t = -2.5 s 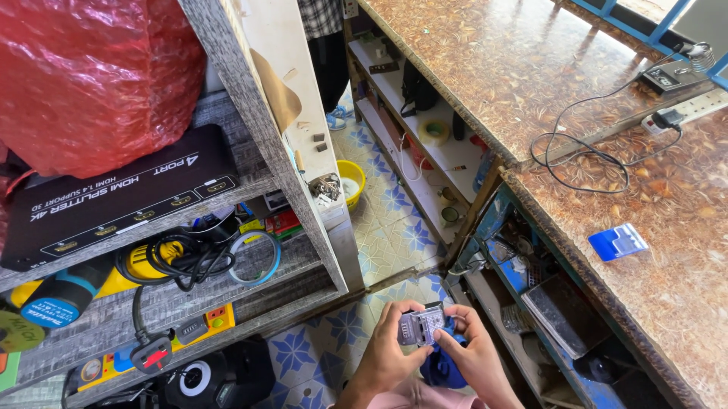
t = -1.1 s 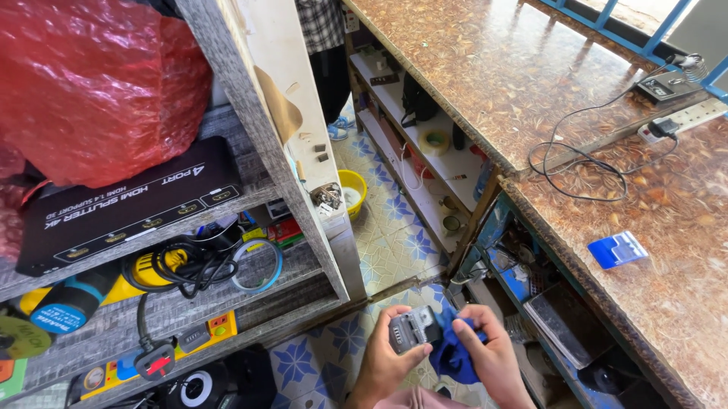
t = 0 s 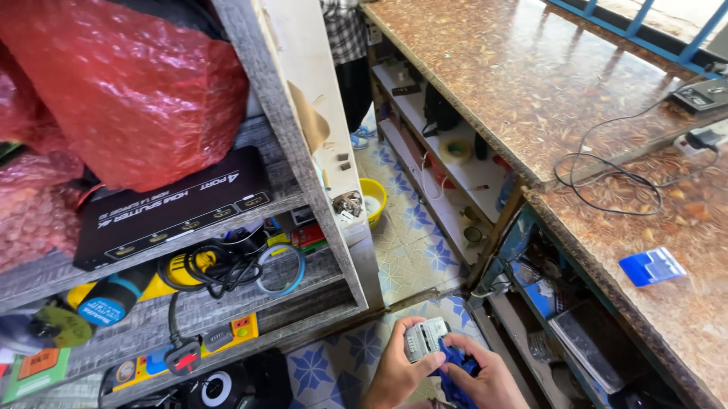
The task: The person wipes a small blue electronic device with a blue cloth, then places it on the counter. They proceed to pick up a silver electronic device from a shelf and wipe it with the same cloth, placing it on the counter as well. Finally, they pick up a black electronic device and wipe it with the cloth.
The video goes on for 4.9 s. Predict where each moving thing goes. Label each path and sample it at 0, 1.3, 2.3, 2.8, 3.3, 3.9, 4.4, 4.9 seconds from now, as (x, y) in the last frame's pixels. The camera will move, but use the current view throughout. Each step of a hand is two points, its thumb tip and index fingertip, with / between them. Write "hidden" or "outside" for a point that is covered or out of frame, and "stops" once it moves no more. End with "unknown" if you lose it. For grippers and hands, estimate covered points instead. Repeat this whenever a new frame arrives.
blue cloth: (457, 375) (453, 370) (527, 324) (611, 371) outside hidden hidden (588, 349)
grey and black stamp-like device: (425, 340) (426, 339) (414, 336) (399, 333) (567, 301) (660, 284) (656, 272) (656, 272)
left hand: (439, 355)/(426, 325) (438, 356)/(426, 325) (434, 359)/(399, 320) (394, 367)/(405, 318) (595, 310)/(570, 289) (719, 299)/(667, 264) (561, 319)/(547, 316) (486, 350)/(484, 333)
right hand: (443, 362)/(441, 347) (442, 362)/(442, 343) (520, 326)/(547, 294) (645, 350)/(709, 333) outside unknown

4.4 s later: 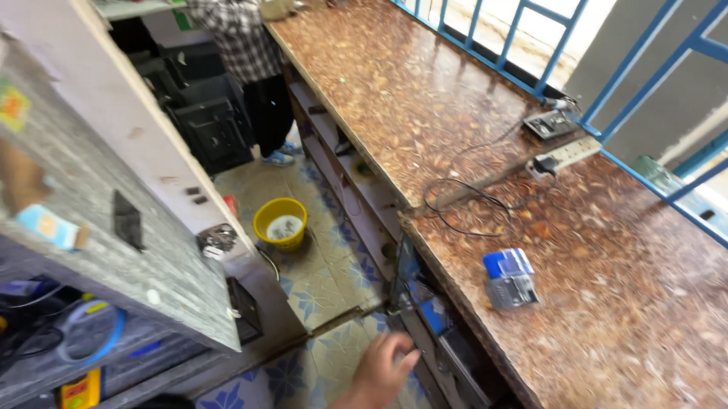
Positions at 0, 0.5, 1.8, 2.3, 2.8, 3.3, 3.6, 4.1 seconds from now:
blue cloth: hidden (435, 383) outside outside outside outside outside outside
left hand: (416, 353)/(409, 349) (332, 399)/(341, 376) outside/(255, 401) outside/(238, 396) (259, 408)/(267, 408) (217, 405)/(231, 397) outside (49, 401)/outside

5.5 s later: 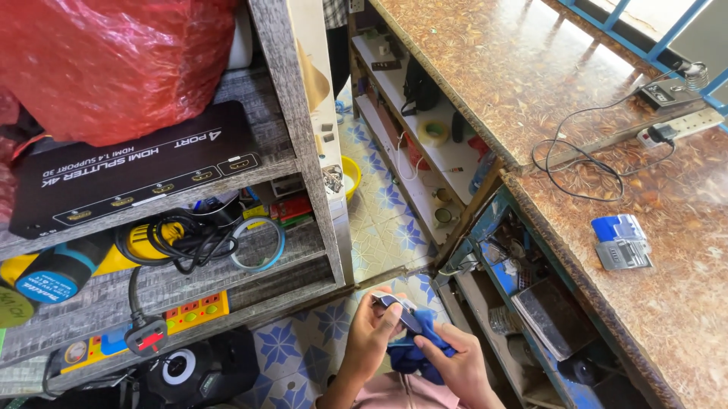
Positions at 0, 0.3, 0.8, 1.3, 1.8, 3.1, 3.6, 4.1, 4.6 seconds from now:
blue cloth: (419, 347) (415, 338) (406, 334) (415, 338) (417, 339) (415, 332) (443, 332) (422, 345) (445, 332)
silver and black stamp-like device: (396, 311) (391, 314) (385, 303) (390, 309) (387, 307) (391, 307) (381, 301) (390, 312) (396, 312)
left hand: (396, 307)/(393, 294) (395, 309)/(391, 298) (392, 307)/(394, 305) (401, 315)/(395, 298) (400, 317)/(389, 296) (395, 330)/(381, 293) (382, 325)/(366, 290) (390, 335)/(380, 300) (401, 334)/(393, 289)
right hand: (417, 340)/(425, 346) (405, 340)/(406, 316) (405, 345)/(403, 312) (407, 344)/(409, 319) (406, 344)/(406, 318) (419, 343)/(416, 309) (459, 315)/(458, 304) (425, 323)/(424, 311) (457, 309)/(452, 307)

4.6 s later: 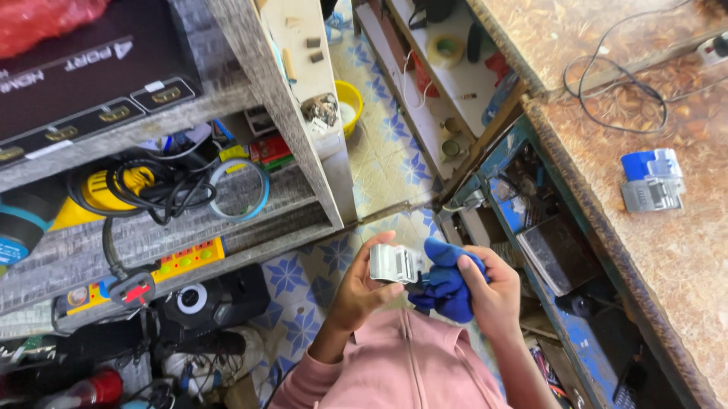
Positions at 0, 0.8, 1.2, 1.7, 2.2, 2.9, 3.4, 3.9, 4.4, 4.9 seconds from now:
blue cloth: (447, 282) (425, 287) (399, 281) (416, 285) (450, 279) (444, 288) (436, 290) (410, 277) (453, 257) (416, 270)
silver and black stamp-like device: (395, 264) (411, 278) (405, 251) (405, 270) (427, 303) (412, 293) (379, 267) (397, 279) (417, 292) hidden
left hand: (400, 286)/(393, 238) (412, 280)/(436, 261) (398, 270)/(411, 265) (402, 267)/(408, 290) (414, 284)/(439, 315) (406, 300)/(427, 291) (364, 259)/(392, 253) (401, 265)/(424, 269) (397, 268)/(433, 256) (398, 265)/(413, 262)
right hand: (463, 259)/(457, 255) (434, 257)/(430, 242) (398, 298)/(393, 281) (410, 275)/(416, 244) (452, 242)/(455, 272) (455, 249)/(432, 244) (449, 276)/(417, 247) (408, 285)/(421, 245) (464, 239)/(455, 244) (394, 319)/(430, 244)

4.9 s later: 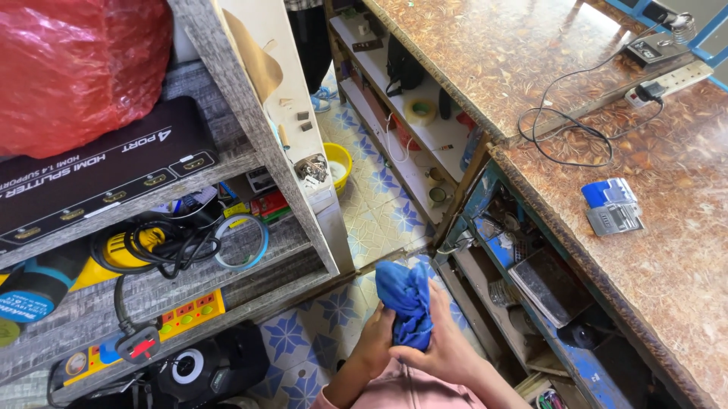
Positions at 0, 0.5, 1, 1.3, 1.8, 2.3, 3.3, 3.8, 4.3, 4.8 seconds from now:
blue cloth: (406, 302) (416, 304) (410, 303) (428, 298) (425, 300) (407, 317) (427, 301) (430, 306) (411, 321) (424, 325)
silver and black stamp-like device: hidden hidden hidden (403, 313) (399, 308) (399, 308) (397, 307) (413, 341) (404, 332) (396, 325)
left hand: (390, 300)/(406, 297) (396, 305)/(410, 298) (394, 297)/(404, 282) (405, 313)/(403, 279) (411, 335)/(398, 280) (398, 325)/(400, 298) (411, 329)/(405, 280) (430, 375)/(435, 318) (424, 336)/(397, 284) (412, 347)/(399, 281)
right hand: (390, 351)/(417, 276) (409, 299)/(417, 278) (394, 323)/(414, 281) (424, 291)/(429, 273) (418, 301)/(421, 277) (413, 324)/(402, 299) (429, 300)/(424, 283) (428, 300)/(421, 293) (403, 332)/(404, 293) (410, 316)/(408, 300)

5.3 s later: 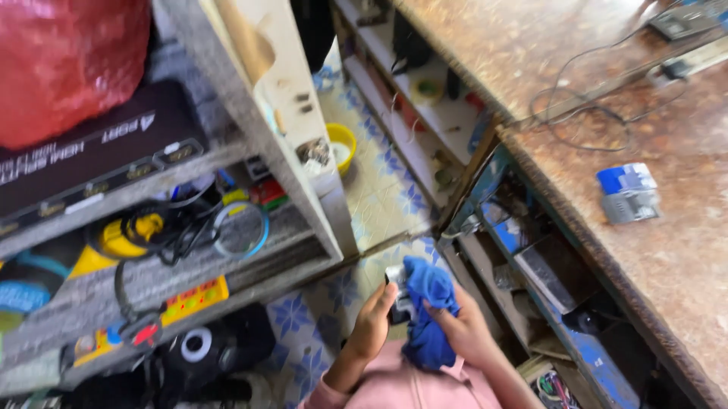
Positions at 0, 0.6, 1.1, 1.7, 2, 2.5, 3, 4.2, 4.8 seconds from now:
blue cloth: (430, 309) (444, 306) (421, 329) (408, 330) (410, 331) (414, 321) (410, 330) (482, 306) (679, 303)
silver and black stamp-like device: (398, 294) (371, 282) (373, 284) (375, 286) (382, 288) (377, 285) (384, 285) (474, 317) (592, 191)
left hand: (391, 284)/(408, 271) (350, 274)/(375, 254) (362, 284)/(364, 259) (369, 287)/(372, 269) (359, 280)/(380, 269) (358, 281)/(372, 266) (374, 287)/(384, 268) (474, 279)/(497, 296) (610, 183)/(585, 196)
right hand: (427, 300)/(423, 287) (443, 315)/(446, 301) (418, 348)/(427, 338) (394, 351)/(406, 332) (400, 348)/(399, 322) (402, 335)/(404, 299) (398, 347)/(395, 315) (474, 305)/(472, 282) (716, 283)/(709, 297)

